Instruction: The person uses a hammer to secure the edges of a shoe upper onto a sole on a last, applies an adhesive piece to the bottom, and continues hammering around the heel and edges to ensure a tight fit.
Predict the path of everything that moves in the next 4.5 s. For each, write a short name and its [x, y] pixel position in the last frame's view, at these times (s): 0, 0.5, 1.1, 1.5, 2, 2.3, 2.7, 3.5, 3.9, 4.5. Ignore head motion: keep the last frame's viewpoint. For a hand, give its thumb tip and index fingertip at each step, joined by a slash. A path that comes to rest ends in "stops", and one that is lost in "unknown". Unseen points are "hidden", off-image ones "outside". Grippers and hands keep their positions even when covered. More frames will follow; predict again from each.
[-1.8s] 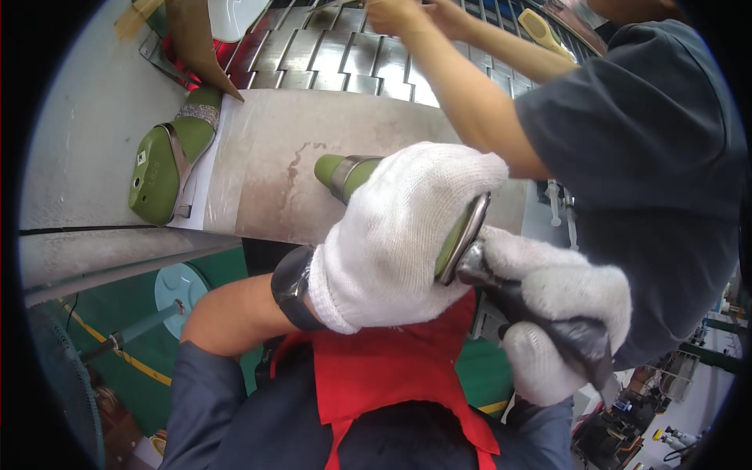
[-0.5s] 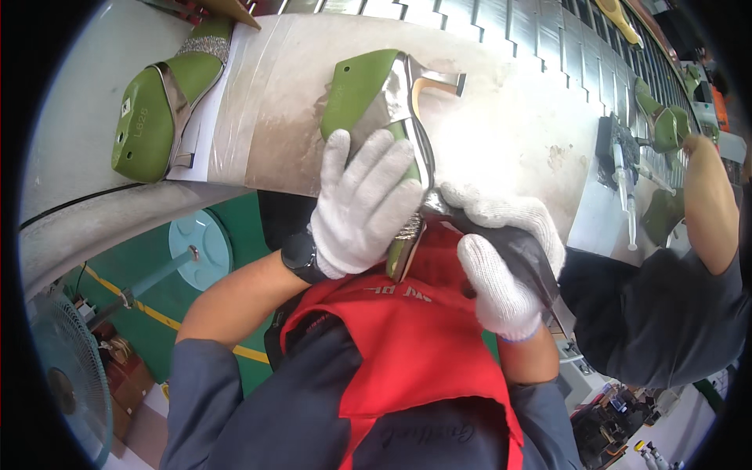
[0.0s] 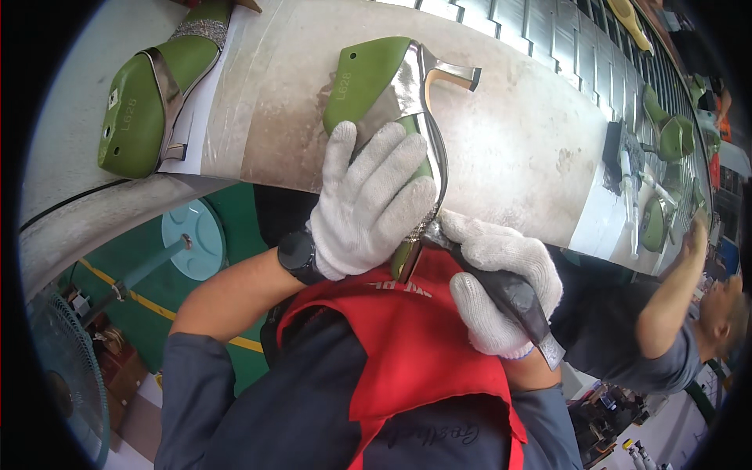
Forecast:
metallic heeled sandal on green last: [397, 129] [406, 126] [400, 135] [401, 136] [395, 130] [400, 142] [400, 140] [408, 164] [377, 62] [407, 166]
dark cobbler's hammer: [499, 288] [494, 325] [508, 267] [533, 226] [513, 95] [531, 110] [504, 77] [526, 127] [547, 149] [541, 174]
left hand: [410, 203]/[426, 182] [410, 196]/[426, 174] [412, 209]/[428, 191] [418, 218]/[434, 200] [412, 205]/[425, 191] [379, 186]/[415, 80] [386, 188]/[421, 60] [382, 178]/[457, 103] [375, 40]/[428, 10] [453, 165]/[453, 76]
right hand: [454, 275]/[466, 248] [451, 315]/[462, 287] [462, 262]/[491, 229] [491, 228]/[504, 199] [472, 76]/[458, 63] [560, 73]/[523, 74] [520, 31]/[489, 47] [533, 88]/[507, 98] [563, 130]/[549, 121] [522, 161]/[518, 142]

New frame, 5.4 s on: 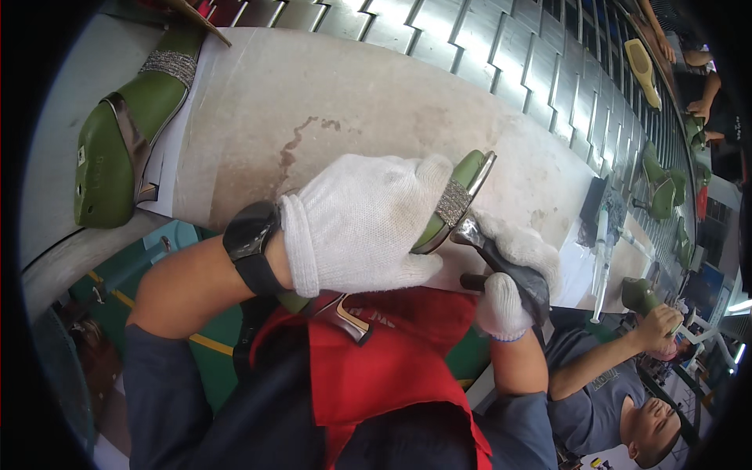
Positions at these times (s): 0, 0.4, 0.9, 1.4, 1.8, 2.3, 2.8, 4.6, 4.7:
metallic heeled sandal on green last: [405, 235] [410, 235] [395, 228] [376, 226] [381, 229] [372, 227] [364, 191] [560, 67] [560, 67]
metallic heeled sandal on green last: [132, 132] [132, 132] [132, 132] [132, 132] [132, 132] [132, 132] [132, 132] [362, 177] [363, 178]
dark cobbler's hammer: [508, 268] [522, 286] [528, 246] [514, 250] [532, 285] [492, 288] [515, 185] [464, 213] [464, 216]
left hand: [438, 256]/[433, 185] [453, 258]/[437, 188] [424, 236]/[423, 171] [416, 233]/[422, 167] [412, 237]/[424, 160] [409, 244]/[423, 164] [402, 230]/[421, 131] [319, 164]/[338, 120] [326, 155]/[348, 114]
right hand: [481, 283]/[500, 236] [484, 278]/[486, 243] [505, 242]/[503, 208] [468, 247]/[473, 214] [558, 298]/[562, 238] [451, 267]/[470, 233] [522, 181]/[541, 151] [481, 225]/[485, 188] [479, 230]/[482, 192]

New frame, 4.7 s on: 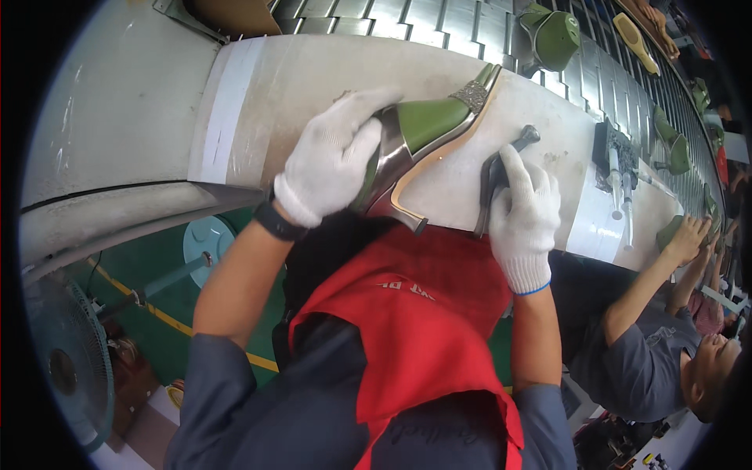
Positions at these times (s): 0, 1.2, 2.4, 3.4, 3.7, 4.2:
metallic heeled sandal on green last: [405, 141] [447, 159] [416, 190] stops
dark cobbler's hammer: [496, 170] [502, 190] [515, 237] [522, 221] [524, 221] [520, 199]
left hand: [374, 118]/[388, 89] [454, 155]/[441, 104] [428, 266]/[414, 223] [413, 244]/[414, 252] [414, 247]/[416, 254] [417, 241]/[416, 249]
right hand: [512, 185]/[507, 144] [503, 188]/[503, 151] [492, 227]/[495, 203] [484, 216]/[492, 186] [484, 216]/[483, 177] [471, 188]/[468, 163]

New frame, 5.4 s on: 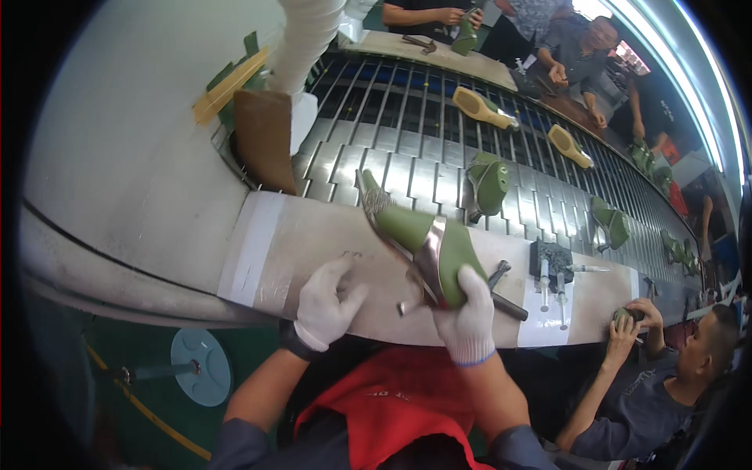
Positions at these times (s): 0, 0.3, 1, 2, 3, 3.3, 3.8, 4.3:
metallic heeled sandal on green last: [429, 244] [458, 159] [455, 172] stops
left hand: [363, 286]/[348, 262] [371, 297]/[367, 277] [364, 289]/[354, 292] [362, 290]/[355, 293] [296, 158]/[279, 136] [255, 139]/[246, 130] [247, 137]/[241, 132] [347, 165]/[329, 157]
right hand: [465, 262]/[446, 238] [456, 163]/[477, 155] [455, 230]/[456, 224] [445, 241]/[444, 237] [440, 258]/[442, 251] [429, 273]/[432, 259] [429, 265]/[434, 255] [444, 246]/[443, 243]

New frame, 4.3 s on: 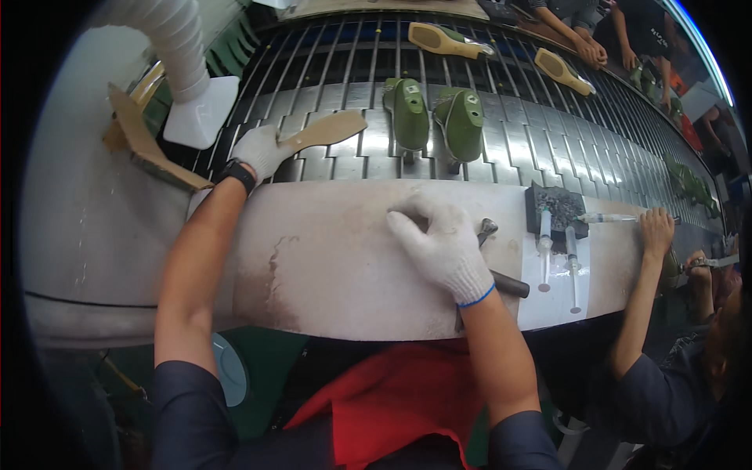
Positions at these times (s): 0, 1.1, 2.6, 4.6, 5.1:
tan outsole with heel: [320, 132] [355, 306] [391, 214] [371, 272] [373, 229]
left hand: [291, 140]/[273, 136] [364, 368]/[365, 373] [302, 264]/[293, 236] unknown
right hand: [396, 215]/[398, 211] [387, 349]/[377, 364] [384, 250]/[401, 270] [393, 303]/[394, 277] [384, 299]/[399, 266]

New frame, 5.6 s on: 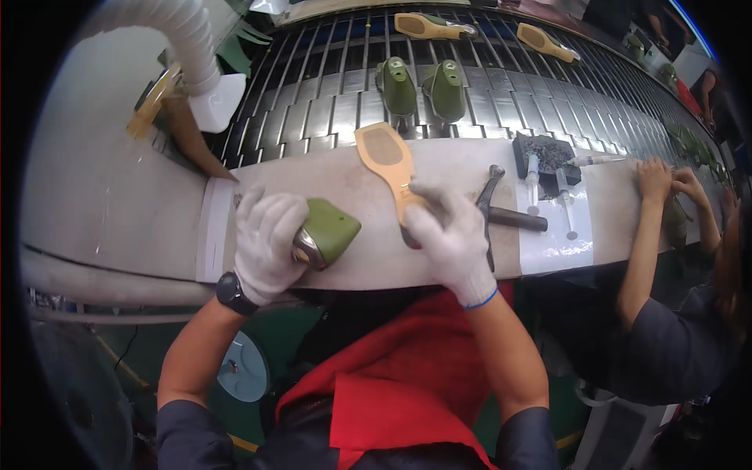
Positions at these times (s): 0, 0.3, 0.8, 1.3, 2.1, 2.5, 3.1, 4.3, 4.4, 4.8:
tan outsole with heel: [394, 170] [387, 167] [389, 168] [434, 295] [331, 289] [307, 286] [311, 300] [373, 219] [371, 221] [360, 223]
green last with metallic sandal upper: [317, 233] [301, 261] [281, 209] [274, 193] [265, 219] [259, 237] [268, 239] [323, 239] [319, 238] [303, 247]
left hand: [314, 229]/[310, 201] [276, 276]/[250, 217] [242, 179]/[230, 137] [237, 143]/[246, 110] [247, 219]/[297, 170] [272, 317]/[307, 192] [268, 289]/[302, 212] [282, 117]/[356, 105] [291, 119]/[352, 104] [290, 198]/[330, 118]
right hand: [405, 204]/[414, 196] [386, 183]/[397, 208] [397, 194]/[410, 199] [462, 330]/[448, 313] [326, 314]/[312, 301] [330, 321]/[313, 306] [332, 331]/[314, 317] [396, 213]/[378, 220] [393, 215]/[378, 213] [387, 229]/[377, 225]

